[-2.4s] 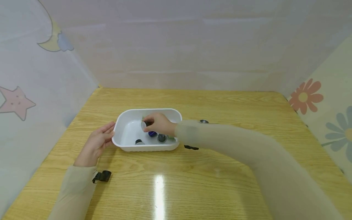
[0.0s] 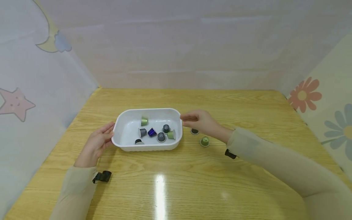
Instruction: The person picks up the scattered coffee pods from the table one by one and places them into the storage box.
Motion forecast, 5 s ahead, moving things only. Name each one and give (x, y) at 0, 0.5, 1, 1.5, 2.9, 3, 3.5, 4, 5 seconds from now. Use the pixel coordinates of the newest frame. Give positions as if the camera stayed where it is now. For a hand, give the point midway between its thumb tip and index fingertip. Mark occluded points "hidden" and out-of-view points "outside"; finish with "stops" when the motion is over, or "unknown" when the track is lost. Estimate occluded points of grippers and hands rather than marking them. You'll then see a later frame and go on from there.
green coffee pod: (205, 141) (205, 141) (205, 141) (205, 141) (204, 141) (203, 141) (204, 138) (203, 132) (186, 124)
right hand: (185, 121) (199, 125) (205, 130) (208, 136) (207, 141) (207, 140) (207, 137) (206, 132) (190, 123)

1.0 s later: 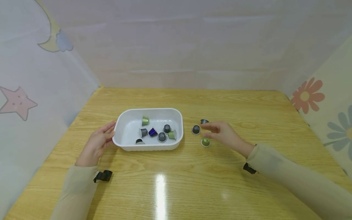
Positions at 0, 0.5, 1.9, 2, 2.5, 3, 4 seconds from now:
green coffee pod: (206, 142) (206, 142) (205, 141) (204, 141) (204, 138) (204, 133) (187, 124)
right hand: (206, 131) (209, 136) (208, 141) (208, 141) (208, 137) (207, 132) (191, 124)

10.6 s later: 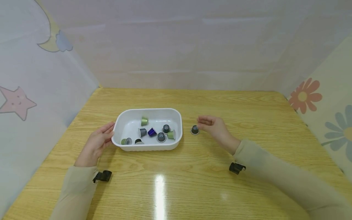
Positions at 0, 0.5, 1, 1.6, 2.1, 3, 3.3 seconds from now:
dark gray coffee pod: (195, 130) (195, 130) (195, 129) (194, 129) (194, 126) (184, 118) (177, 117)
right hand: (202, 122) (202, 124) (198, 126) (197, 126) (198, 123) (187, 114) (181, 113)

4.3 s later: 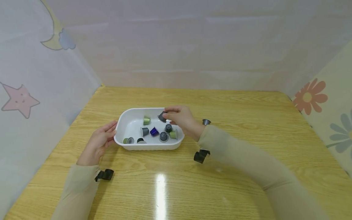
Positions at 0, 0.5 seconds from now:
dark gray coffee pod: (163, 117) (155, 118)
right hand: (166, 112) (159, 114)

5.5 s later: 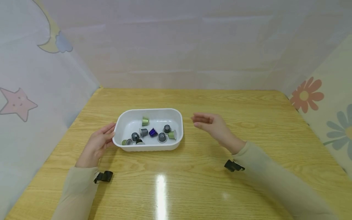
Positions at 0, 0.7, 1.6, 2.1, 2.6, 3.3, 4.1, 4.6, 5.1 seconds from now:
dark gray coffee pod: hidden (204, 123) (204, 123) (204, 123) (204, 123) (207, 118) (195, 115) (185, 112) (174, 113)
right hand: (197, 120) (208, 118) (210, 119) (206, 122) (205, 124) (208, 118) (196, 115) (185, 113) (175, 114)

